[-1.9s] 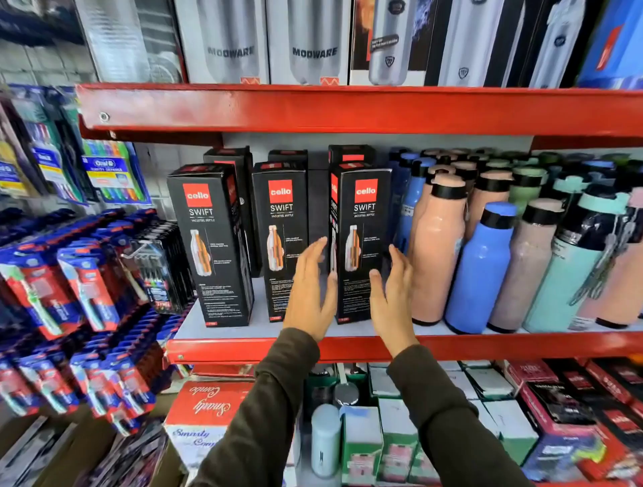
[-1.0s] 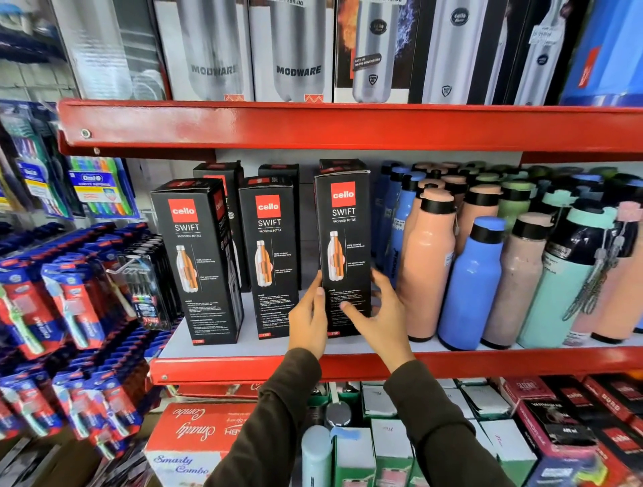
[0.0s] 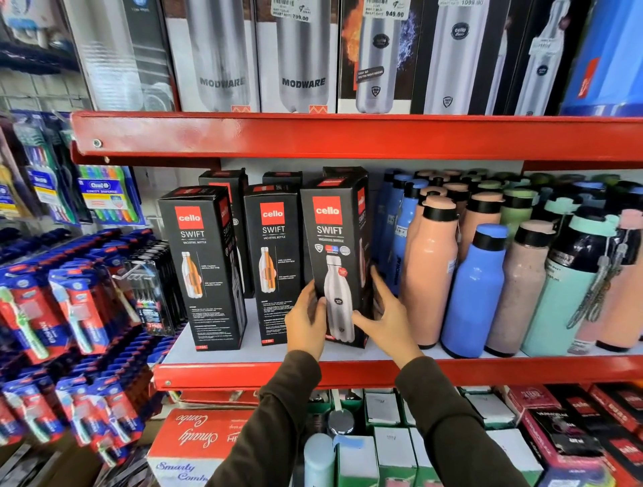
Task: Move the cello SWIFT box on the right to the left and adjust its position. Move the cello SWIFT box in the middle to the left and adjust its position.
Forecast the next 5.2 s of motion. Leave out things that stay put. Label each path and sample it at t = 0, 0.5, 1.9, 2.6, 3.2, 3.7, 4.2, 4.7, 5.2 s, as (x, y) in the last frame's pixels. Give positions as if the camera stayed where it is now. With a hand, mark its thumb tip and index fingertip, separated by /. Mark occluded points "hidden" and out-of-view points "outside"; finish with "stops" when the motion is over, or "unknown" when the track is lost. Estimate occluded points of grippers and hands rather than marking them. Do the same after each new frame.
black cello SWIFT bottle box: (337, 263) (351, 264) stops
black cello SWIFT bottle box: (276, 265) (276, 265) (276, 265) (274, 255) (283, 253) (272, 255) (282, 263) (282, 262) (277, 261)
left hand: (323, 302)/(316, 282) (325, 307)/(322, 279) (262, 304)/(243, 280) (254, 304)/(253, 287) (248, 309)/(244, 285) (255, 309)/(249, 295) (258, 313)/(254, 300) (261, 317)/(253, 299) (201, 313)/(189, 291)
right hand: (351, 315)/(368, 265) (363, 308)/(367, 267) (299, 310)/(312, 282) (272, 323)/(299, 281) (265, 319)/(304, 273) (284, 317)/(302, 273) (295, 317)/(305, 280) (295, 319)/(302, 303) (243, 312)/(244, 292)

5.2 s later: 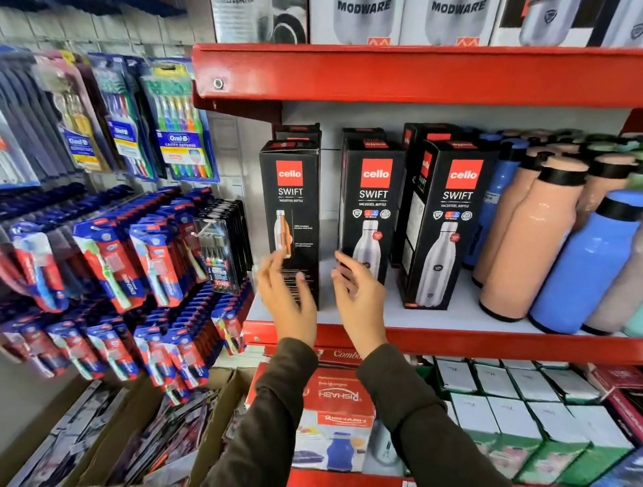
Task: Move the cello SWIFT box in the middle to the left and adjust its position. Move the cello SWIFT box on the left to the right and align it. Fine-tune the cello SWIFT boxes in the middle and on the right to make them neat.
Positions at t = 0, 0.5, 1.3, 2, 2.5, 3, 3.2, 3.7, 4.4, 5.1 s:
black cello SWIFT bottle box: (292, 225) (296, 224) (288, 217) (280, 220) (292, 223) (292, 228) (292, 232) (288, 236) (282, 238) (282, 238)
left hand: (296, 274)/(284, 251) (278, 268)/(274, 255) (258, 262)/(259, 244) (265, 266)/(264, 251) (271, 267)/(270, 251) (269, 273)/(268, 258) (267, 280)/(266, 266) (265, 288)/(264, 272) (350, 274)/(337, 250) (339, 273)/(335, 265)
right hand: (336, 274)/(336, 254) (315, 270)/(319, 252) (278, 276)/(307, 238) (298, 270)/(311, 232) (307, 275)/(316, 241) (308, 274)/(316, 255) (308, 282)/(313, 262) (306, 288)/(312, 267) (381, 271)/(393, 253) (381, 279)/(383, 268)

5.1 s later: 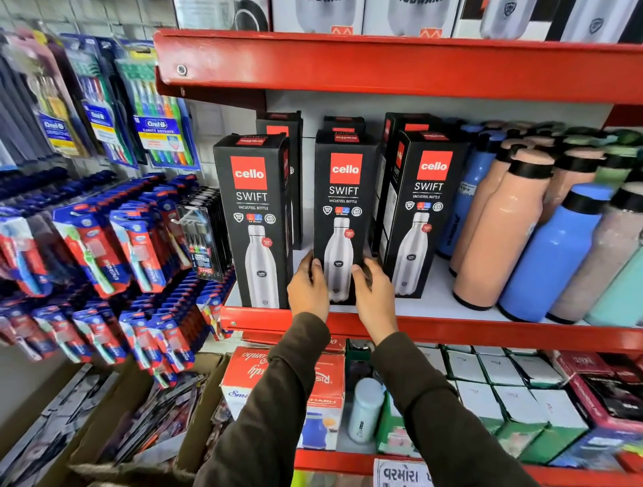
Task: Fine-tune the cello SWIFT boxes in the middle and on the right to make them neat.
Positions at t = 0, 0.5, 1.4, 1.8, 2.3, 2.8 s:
black cello SWIFT bottle box: (421, 217) (421, 217) (421, 217) (415, 216) (424, 229) (427, 232)
left hand: (314, 261)/(311, 253) (312, 275)/(307, 265) (406, 260)/(388, 237) (392, 251)/(384, 241) (397, 270)/(389, 259) (402, 275)/(393, 262)
right hand: (355, 267)/(359, 257) (356, 283)/(359, 270) (433, 256)/(446, 239) (429, 257)/(431, 246) (440, 277)/(439, 264) (442, 281)/(438, 269)

